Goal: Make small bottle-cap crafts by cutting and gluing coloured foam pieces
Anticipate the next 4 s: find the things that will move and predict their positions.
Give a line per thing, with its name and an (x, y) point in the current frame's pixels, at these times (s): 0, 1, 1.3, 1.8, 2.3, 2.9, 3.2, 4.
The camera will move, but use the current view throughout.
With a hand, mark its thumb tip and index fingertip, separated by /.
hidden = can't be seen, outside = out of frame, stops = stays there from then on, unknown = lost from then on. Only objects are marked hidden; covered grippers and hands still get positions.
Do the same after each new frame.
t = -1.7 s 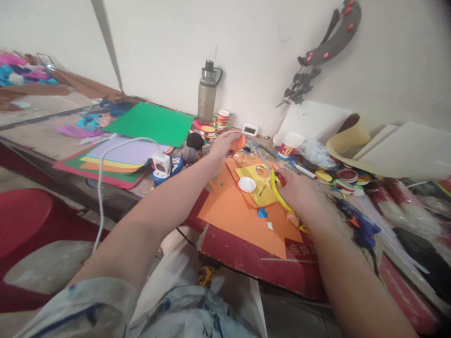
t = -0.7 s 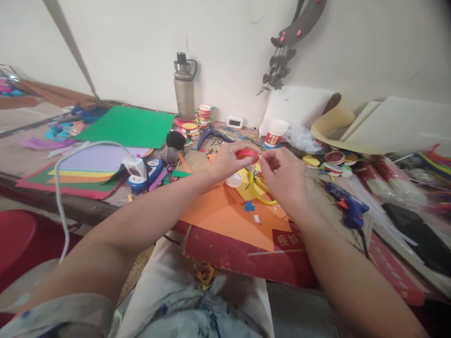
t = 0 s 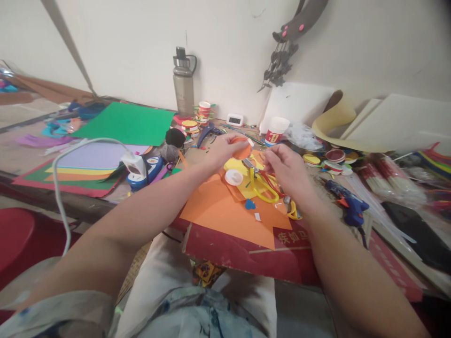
scissors with yellow and red handles: (255, 177) (258, 156) (255, 156) (255, 156) (256, 157) (256, 158) (257, 159) (259, 156)
red cap with yellow foam face: (241, 148) (220, 137) (221, 137) (227, 140) (225, 143) (223, 144) (223, 144) (226, 139)
orange foam circle: (242, 150) (221, 136) (223, 135) (228, 140) (227, 142) (224, 143) (225, 143) (228, 138)
left hand: (250, 143)/(248, 144) (223, 127)/(223, 127) (225, 126)/(224, 127) (232, 131)/(231, 130) (233, 132)/(231, 132) (231, 134)/(229, 135) (230, 133)/(229, 136) (234, 132)/(231, 130)
right hand: (263, 152)/(266, 159) (263, 170)/(256, 152) (261, 170)/(256, 153) (262, 169)/(258, 154) (264, 169)/(258, 155) (265, 170)/(257, 155) (266, 171)/(258, 155) (264, 167)/(261, 154)

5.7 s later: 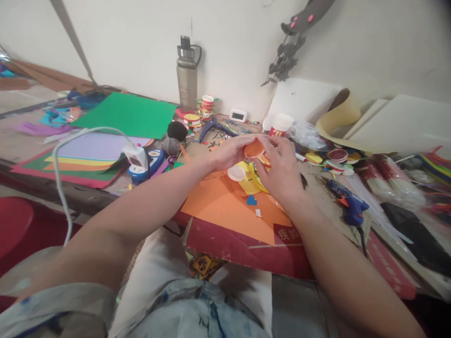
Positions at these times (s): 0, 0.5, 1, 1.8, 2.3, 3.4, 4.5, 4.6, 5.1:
red cap with yellow foam face: (254, 149) (253, 142) (260, 153) (263, 155) (263, 152) (260, 149) (251, 147) stops
left hand: (263, 139)/(267, 142) (259, 125)/(267, 131) (262, 174)/(281, 144) (264, 179)/(281, 146) (263, 170)/(276, 137) (261, 171)/(272, 140) (252, 123)/(268, 130) (253, 126)/(270, 133) (259, 129)/(263, 145)
right hand: (257, 158)/(254, 135) (260, 155)/(258, 149) (257, 158)/(261, 152) (263, 154)/(269, 151) (266, 150)/(271, 151) (261, 152)/(264, 146) (257, 153)/(260, 149) (260, 151)/(262, 144) (261, 155)/(257, 138)

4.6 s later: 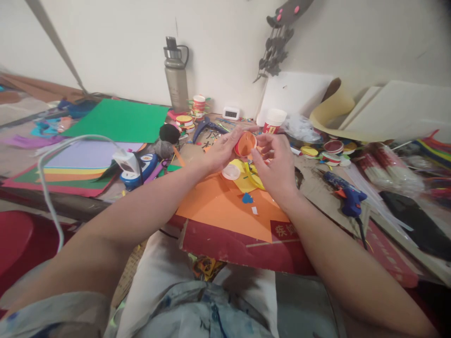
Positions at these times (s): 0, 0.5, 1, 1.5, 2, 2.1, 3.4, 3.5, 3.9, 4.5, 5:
scissors with yellow and red handles: (252, 175) (252, 175) (252, 175) (252, 175) (252, 175) (252, 175) (251, 153) (251, 152) stops
red cap with yellow foam face: (244, 145) (245, 147) (245, 150) (239, 146) (239, 142) (236, 140) (212, 131) (214, 131) (220, 129) (214, 130) (213, 130)
orange foam circle: (247, 144) (247, 146) (247, 149) (240, 145) (240, 141) (237, 139) (213, 130) (215, 130) (222, 129) (215, 129) (215, 127)
left hand: (243, 123)/(261, 130) (249, 126)/(256, 142) (244, 121)/(258, 145) (234, 114)/(255, 135) (243, 123)/(251, 132) (237, 121)/(247, 127) (204, 103)/(219, 120) (209, 103)/(222, 121) (222, 111)/(228, 121) (206, 102)/(222, 114) (209, 102)/(223, 117)
right hand: (251, 148)/(254, 141) (254, 152)/(248, 135) (254, 152)/(250, 143) (251, 154)/(248, 151) (254, 150)/(250, 151) (259, 148)/(256, 149) (260, 167)/(254, 148) (261, 167)/(254, 148) (262, 165)/(256, 147) (260, 164)/(256, 146) (258, 162)/(253, 145)

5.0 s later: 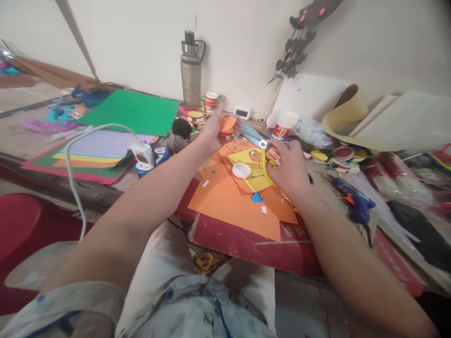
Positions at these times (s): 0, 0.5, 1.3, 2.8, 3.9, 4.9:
scissors with yellow and red handles: (265, 148) (269, 149) (274, 149) (265, 167) (265, 167) (264, 151)
red cap with yellow foam face: (226, 127) (240, 135) (235, 116) (240, 132) (235, 129) (233, 121)
orange foam circle: (228, 124) (243, 138) (241, 165) stops
left hand: (225, 98)/(237, 115) (241, 106)/(249, 123) (233, 103)/(236, 99) (242, 120)/(249, 120) (228, 117)/(240, 118) (228, 115)/(239, 110)

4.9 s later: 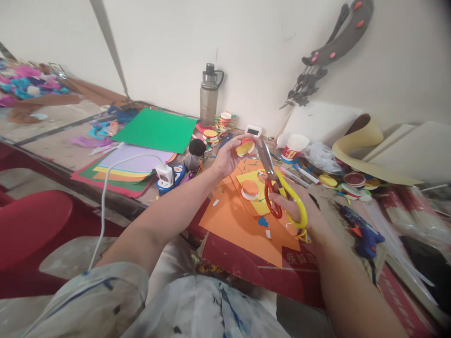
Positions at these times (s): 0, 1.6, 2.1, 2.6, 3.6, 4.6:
scissors with yellow and red handles: (273, 177) (267, 183) (267, 183) (267, 183) (268, 185) (264, 187)
red cap with yellow foam face: (245, 147) (247, 155) (249, 157) (248, 155) (247, 156) hidden
left hand: (242, 142)/(251, 138) (246, 145)/(257, 143) (250, 146)/(260, 147) stops

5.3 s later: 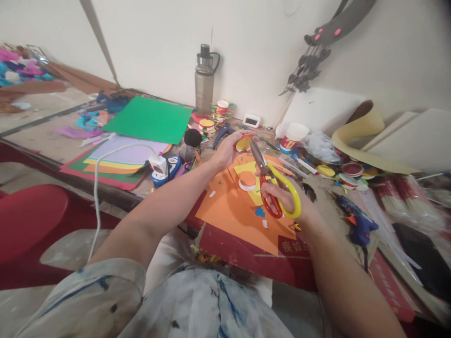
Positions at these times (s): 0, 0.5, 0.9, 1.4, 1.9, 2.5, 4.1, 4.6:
left hand: (244, 134)/(253, 134) (245, 134)/(255, 137) (246, 135)/(256, 137) (247, 135)/(256, 137) (246, 135)/(256, 137) (247, 135)/(256, 138) (242, 124)/(247, 133) (239, 118)/(251, 135)
right hand: (258, 187)/(253, 176) (259, 185)/(254, 176) (259, 186)/(254, 177) (262, 188)/(254, 175) (263, 173)/(256, 176) (263, 172)/(262, 178) (261, 174)/(259, 180) (275, 180)/(271, 165)

